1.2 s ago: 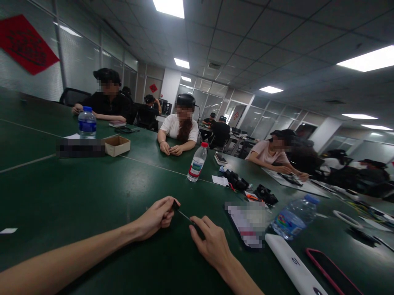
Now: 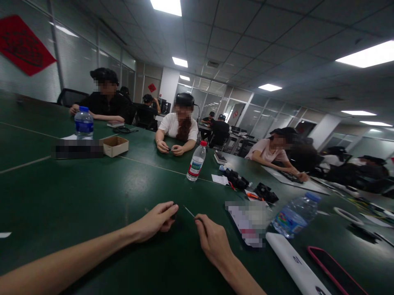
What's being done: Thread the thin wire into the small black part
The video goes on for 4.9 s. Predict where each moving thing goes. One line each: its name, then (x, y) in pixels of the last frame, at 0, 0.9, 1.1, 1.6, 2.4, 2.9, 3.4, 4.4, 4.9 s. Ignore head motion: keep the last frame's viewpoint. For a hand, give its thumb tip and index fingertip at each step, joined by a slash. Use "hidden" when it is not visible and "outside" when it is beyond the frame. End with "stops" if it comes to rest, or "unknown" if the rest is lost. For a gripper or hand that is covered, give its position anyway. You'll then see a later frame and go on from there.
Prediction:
thin metal tool with black handle: (197, 219) (192, 228) (192, 228) (193, 228) (201, 215) (194, 227) (193, 228) (194, 227) (191, 230)
right hand: (197, 222)/(194, 221) (190, 231)/(187, 225) (191, 232)/(186, 224) (191, 231)/(187, 222) (199, 220)/(194, 212) (192, 230)/(187, 228) (191, 230)/(187, 225) (190, 228)/(186, 227) (188, 231)/(185, 228)

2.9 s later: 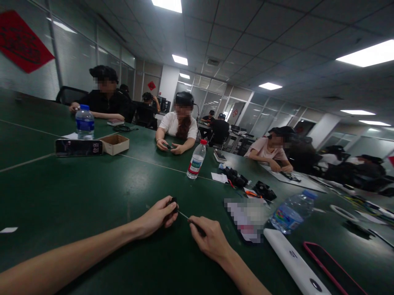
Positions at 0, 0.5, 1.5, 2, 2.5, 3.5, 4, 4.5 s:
small black part: (174, 203) (173, 203) (172, 202) (173, 204) (171, 200) (172, 202) (167, 201) (161, 200)
thin metal tool with black handle: (194, 223) (193, 223) (194, 222) (192, 225) (190, 222) (195, 212) (205, 208) (203, 210)
left hand: (178, 202)/(177, 208) (177, 202)/(176, 208) (175, 199)/(174, 205) (176, 204)/(175, 211) (175, 200)/(175, 206) (176, 201)/(175, 207) (170, 196)/(169, 203) (165, 205)/(166, 204)
right hand: (192, 226)/(188, 223) (192, 226)/(187, 221) (190, 223)/(186, 222) (189, 226)/(185, 223) (187, 222)/(183, 223) (192, 211)/(187, 212) (203, 205)/(199, 210) (201, 207)/(197, 211)

